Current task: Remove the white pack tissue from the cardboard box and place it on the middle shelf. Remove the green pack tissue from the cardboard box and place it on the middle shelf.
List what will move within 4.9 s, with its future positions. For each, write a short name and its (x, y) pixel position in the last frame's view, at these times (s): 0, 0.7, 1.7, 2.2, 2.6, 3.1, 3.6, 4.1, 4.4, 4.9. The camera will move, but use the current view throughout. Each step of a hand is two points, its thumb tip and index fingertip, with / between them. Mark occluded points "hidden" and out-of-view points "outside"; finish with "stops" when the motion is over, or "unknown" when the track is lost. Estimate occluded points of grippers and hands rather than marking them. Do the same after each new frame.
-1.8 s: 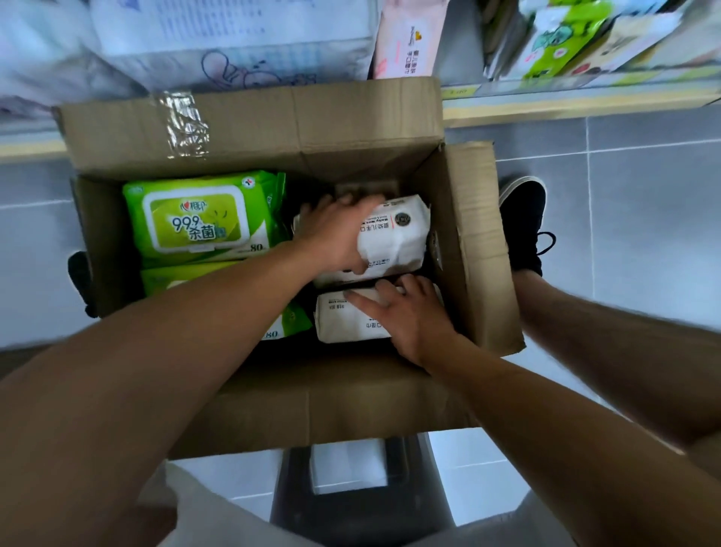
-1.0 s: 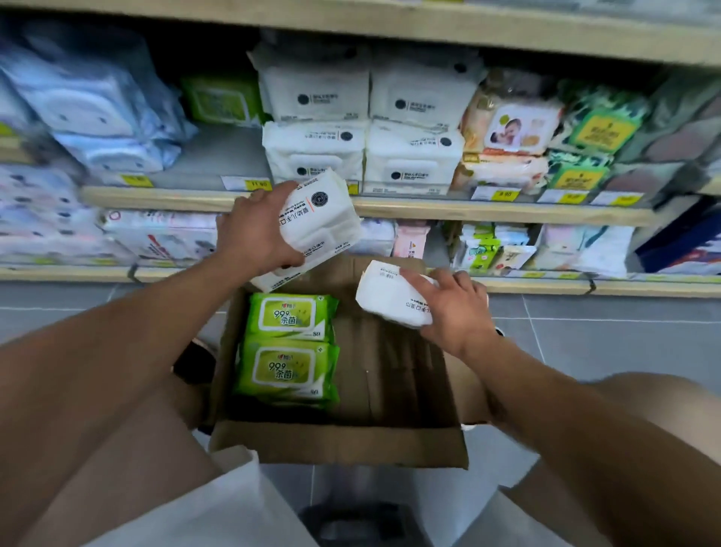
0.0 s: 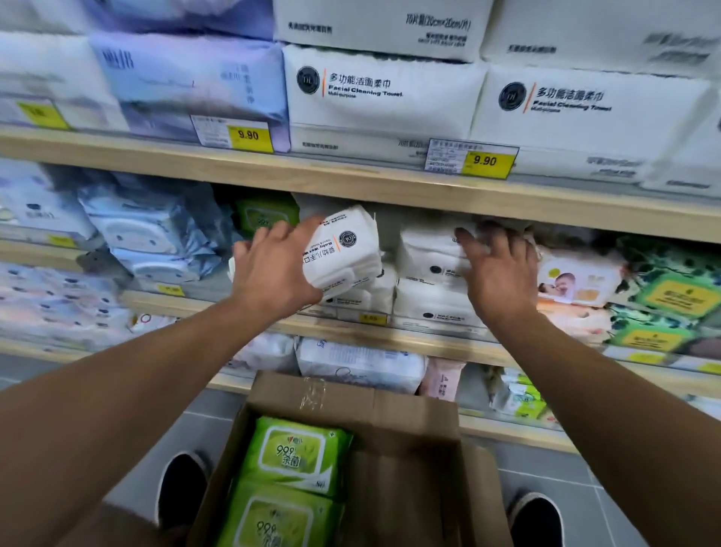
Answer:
white tissue pack: (318, 257) (351, 243) (343, 258) stops
green tissue pack: (276, 522) (276, 522) (276, 522) (276, 522) (276, 522) (273, 544) outside (348, 546) (389, 536) (393, 505)
green tissue pack: (293, 455) (293, 455) (293, 455) (293, 455) (293, 455) (293, 455) (293, 455) (296, 453) (293, 475) (288, 483)
left hand: (322, 293)/(317, 215) (361, 270)/(370, 204) (332, 358)/(332, 303) (282, 519)/(293, 452) (252, 545)/(276, 475) outside/(263, 498) outside/(252, 521) (302, 462)/(302, 422) (306, 503)/(301, 443) (308, 524)/(305, 452)
right hand: (477, 271)/(464, 230) (472, 291)/(464, 242) (373, 388)/(381, 332) (310, 519)/(312, 458) outside/(312, 494) outside/(308, 501) outside/(280, 520) outside/(360, 502) outside/(402, 498) (389, 545)/(420, 483)

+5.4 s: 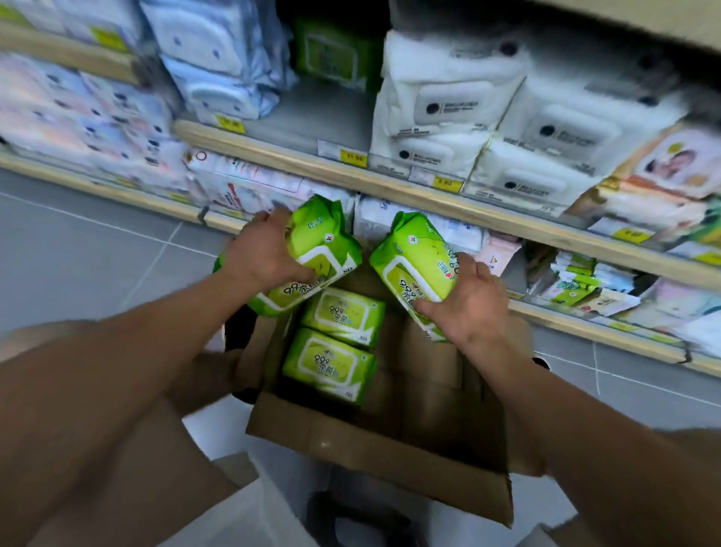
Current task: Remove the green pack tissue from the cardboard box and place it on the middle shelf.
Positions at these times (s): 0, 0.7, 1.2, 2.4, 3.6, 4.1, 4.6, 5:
green tissue pack: (422, 271) (292, 86) (317, 89) (323, 104) stops
green tissue pack: (293, 259) (189, 181) (201, 146) (328, 29) (329, 37) stops
left hand: (315, 279)/(288, 219) (220, 191)/(177, 137) (227, 156)/(189, 105) (342, 61)/outside (318, 274)/(321, 233) (324, 360)/(336, 320) (307, 378)/(329, 333) (319, 379)/(336, 335)
right hand: (416, 301)/(455, 258) (298, 127)/(325, 60) (326, 111)/(332, 59) (399, 110)/(422, 48) (345, 288)/(359, 240) (359, 371)/(364, 327) (365, 396)/(372, 359) (379, 394)/(385, 360)

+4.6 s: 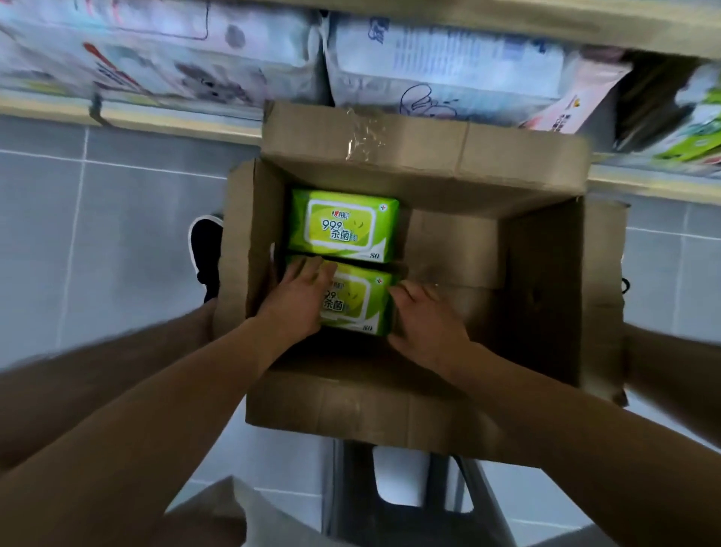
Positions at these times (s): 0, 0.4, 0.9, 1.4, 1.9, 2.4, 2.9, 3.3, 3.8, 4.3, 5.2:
green tissue pack: (341, 297) (351, 299) (407, 299) (396, 319) (437, 277) (453, 256) (476, 236) (522, 193) (555, 74) outside outside
green tissue pack: (342, 224) (342, 224) (342, 224) (342, 224) (346, 224) (334, 266) (341, 264) (301, 251) (77, 214) outside outside
left hand: (314, 322)/(330, 260) (329, 318)/(339, 259) (392, 318)/(395, 258) (363, 329)/(377, 308) (360, 242)/(365, 191) (358, 298)/(362, 225) (376, 303)/(345, 214) (352, 319)/(304, 156) (205, 332)/outside outside outside
right hand: (389, 335)/(391, 286) (406, 329)/(408, 282) (438, 320)/(443, 272) (403, 344)/(399, 277) (445, 311)/(456, 246) (449, 294)/(483, 244) (472, 283)/(523, 219) (531, 286)/(635, 173) (583, 261)/outside unknown

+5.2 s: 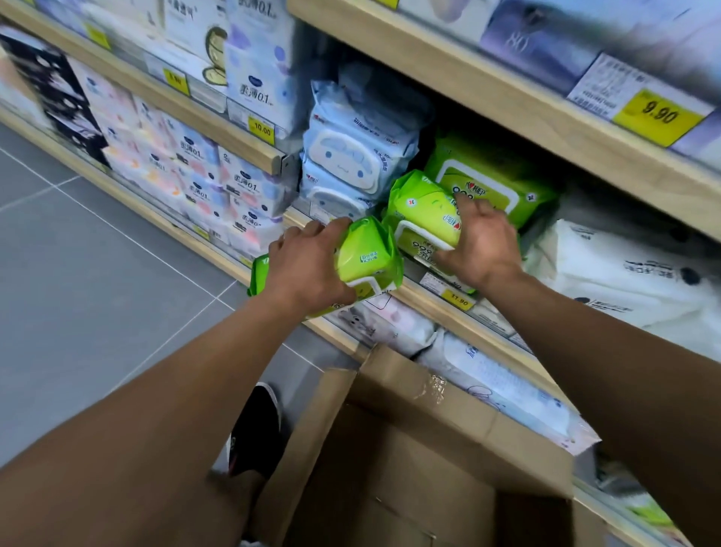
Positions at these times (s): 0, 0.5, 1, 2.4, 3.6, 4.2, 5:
green tissue pack: (436, 226) (433, 233) (432, 237) (433, 253) stops
green tissue pack: (329, 268) (328, 265) (338, 268) (479, 209) (452, 190) (457, 195) (459, 193)
left hand: (359, 295)/(345, 218) (355, 293)/(341, 218) (366, 297)/(357, 220) (445, 236)/(463, 175) (423, 176)/(428, 140) (415, 231)/(442, 157) (421, 213)/(444, 157)
right hand: (432, 255)/(461, 192) (430, 260)/(453, 205) (430, 266)/(438, 215) (492, 255)/(524, 187) (485, 199)/(478, 170) (477, 236)/(482, 177) (481, 240)/(486, 177)

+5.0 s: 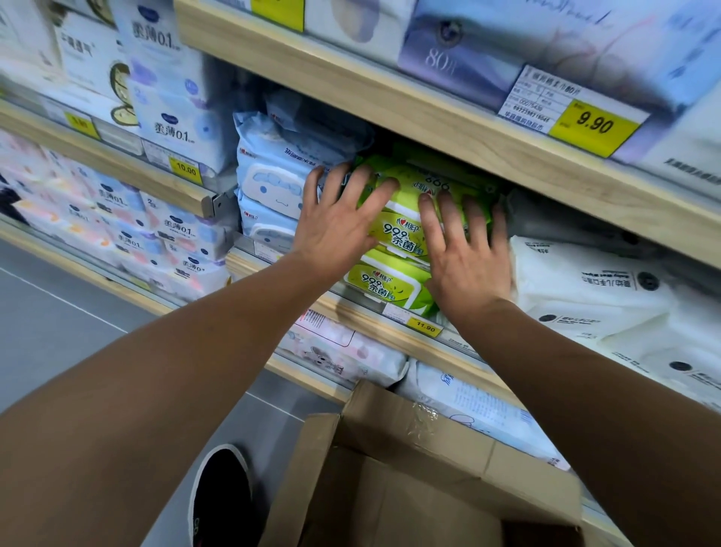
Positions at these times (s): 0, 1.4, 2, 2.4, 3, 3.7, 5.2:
white tissue pack: (586, 293) (577, 291) (562, 280) (567, 283) (574, 286) (595, 295) (514, 266)
white tissue pack: (682, 352) (706, 348) (675, 338) (685, 339) (698, 345) (714, 348) (704, 343)
left hand: (371, 242)/(385, 182) (626, 361)/(650, 287) (584, 328)/(629, 266) (576, 317)/(633, 268) (578, 326)/(631, 267) (701, 381)/outside (521, 323)/(582, 279)
right hand: (437, 264)/(432, 199) (706, 397)/outside (669, 374)/(714, 316) (667, 376)/(717, 316) (680, 377)/(707, 313) outside (656, 395)/(710, 340)

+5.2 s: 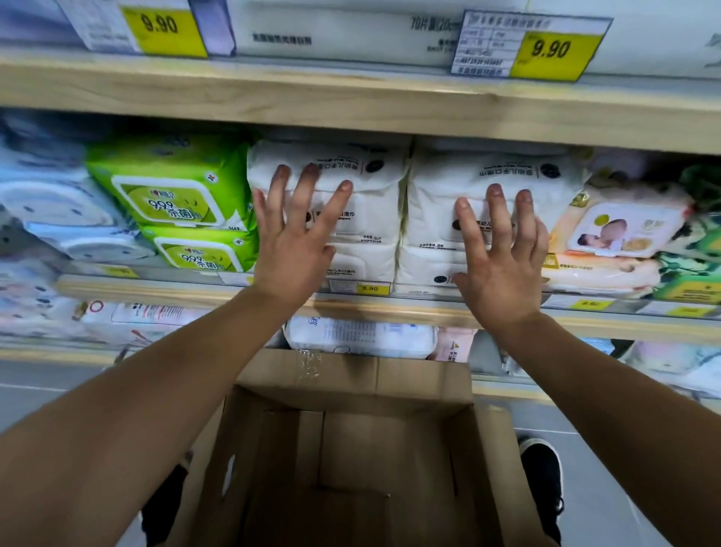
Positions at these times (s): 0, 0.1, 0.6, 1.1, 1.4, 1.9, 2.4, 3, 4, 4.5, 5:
left hand: (323, 246)/(342, 183) (331, 250)/(340, 183) (368, 263)/(373, 168) (377, 260)/(376, 165) (406, 261)/(400, 182) (587, 381)/(590, 308) (591, 425)/(593, 372) (535, 374)/(520, 335) (541, 402)/(556, 358) (549, 389)/(554, 352) (583, 373)/(584, 340)
right hand: (470, 266)/(472, 197) (460, 273)/(470, 199) (455, 269)/(475, 171) (445, 270)/(479, 166) (471, 295)/(491, 202) (642, 433)/(663, 347) (660, 446)/(665, 385) (556, 373)/(561, 345) (583, 375)/(595, 354) (601, 378)/(610, 361) (602, 371)/(617, 352)

